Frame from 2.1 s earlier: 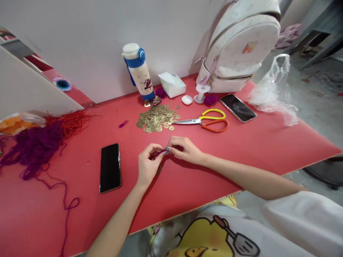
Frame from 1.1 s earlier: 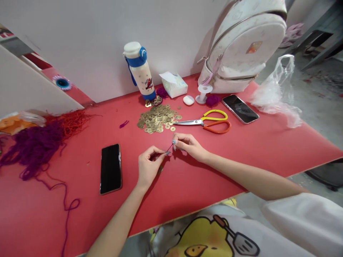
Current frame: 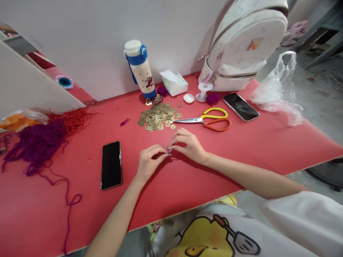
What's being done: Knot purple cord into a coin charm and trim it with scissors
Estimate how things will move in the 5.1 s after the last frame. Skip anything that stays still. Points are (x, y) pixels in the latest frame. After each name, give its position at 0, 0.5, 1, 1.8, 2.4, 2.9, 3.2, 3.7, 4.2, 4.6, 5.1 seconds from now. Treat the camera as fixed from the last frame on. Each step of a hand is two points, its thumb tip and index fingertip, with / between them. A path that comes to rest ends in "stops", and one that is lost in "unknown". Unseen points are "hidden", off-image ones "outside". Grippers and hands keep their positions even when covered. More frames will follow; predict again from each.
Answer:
left hand: (168, 153)/(168, 155) (163, 147)/(163, 148) (168, 150)/(169, 153) (169, 151)/(170, 154) (165, 146)/(165, 146) (165, 147)/(167, 146) (164, 146)/(165, 146) (167, 149)/(169, 149) (168, 149)/(170, 148) (167, 147)/(168, 147) (163, 145)/(163, 144)
right hand: (168, 146)/(170, 148) (166, 151)/(169, 151) (167, 149)/(171, 152) (169, 146)/(172, 151) (167, 153)/(167, 154) (169, 144)/(171, 147) (169, 146)/(169, 147) (169, 145)/(169, 146) (169, 143)/(170, 145) (171, 139)/(170, 142) (166, 153)/(169, 149)

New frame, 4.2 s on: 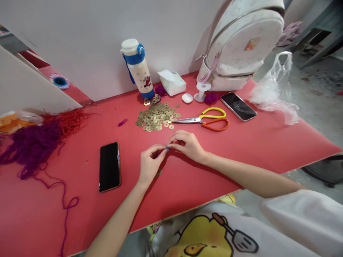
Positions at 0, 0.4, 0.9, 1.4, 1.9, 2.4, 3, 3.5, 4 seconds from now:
left hand: (167, 149)/(169, 149) (165, 148)/(166, 148) (162, 146)/(162, 145) (165, 149)/(167, 149) (166, 150)/(168, 149) (164, 150)/(166, 150) (165, 150)/(168, 150) (163, 148)/(165, 146) (161, 148)/(163, 146)
right hand: (168, 144)/(169, 146) (169, 140)/(169, 142) (165, 153)/(167, 149) (168, 146)/(168, 147) (170, 143)/(170, 146) (167, 146)/(167, 146) (167, 146)/(170, 148) (170, 138)/(170, 141) (167, 146)/(168, 152)

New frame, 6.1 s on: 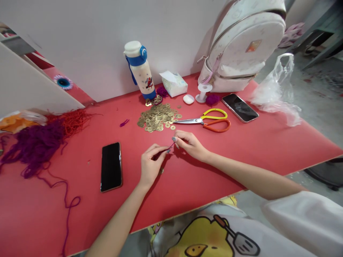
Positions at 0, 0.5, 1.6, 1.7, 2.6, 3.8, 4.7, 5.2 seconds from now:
left hand: (167, 151)/(170, 149) (165, 148)/(166, 150) (170, 155)/(170, 159) (170, 153)/(169, 158) (165, 149)/(166, 150) (168, 151)/(169, 153) (166, 148)/(166, 149) (166, 148)/(166, 149)
right hand: (173, 137)/(179, 148) (165, 154)/(164, 153) (171, 151)/(171, 154) (171, 151)/(171, 155) (171, 152)/(170, 157) (170, 147)/(173, 153) (168, 153)/(168, 155) (171, 147)/(170, 149)

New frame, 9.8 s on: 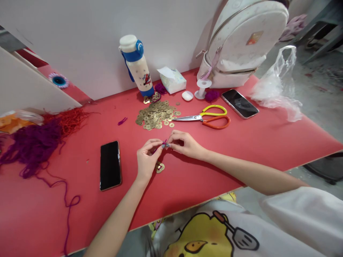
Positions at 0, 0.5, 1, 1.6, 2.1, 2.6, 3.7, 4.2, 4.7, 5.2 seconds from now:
left hand: (163, 146)/(164, 144) (165, 147)/(164, 144) (165, 146)/(163, 145) (167, 148)/(163, 146) (168, 150)/(165, 146) (162, 144)/(163, 146) (164, 145)/(162, 148) (164, 146)/(163, 148) (167, 150)/(168, 152) (167, 153)/(167, 155)

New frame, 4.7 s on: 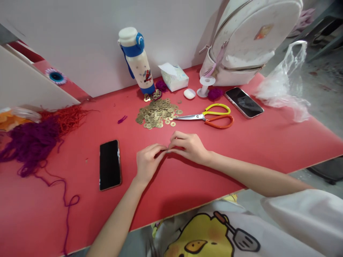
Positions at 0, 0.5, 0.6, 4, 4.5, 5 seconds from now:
coin charm on purple cord: (165, 152) (169, 155) (170, 156) (156, 155) stops
scissors with yellow and orange handles: (205, 116) (205, 116) (205, 116) hidden (204, 182) (216, 172)
left hand: (168, 150)/(169, 152) (168, 154)/(168, 155) (167, 154)/(167, 155) (172, 169)/(172, 156) stops

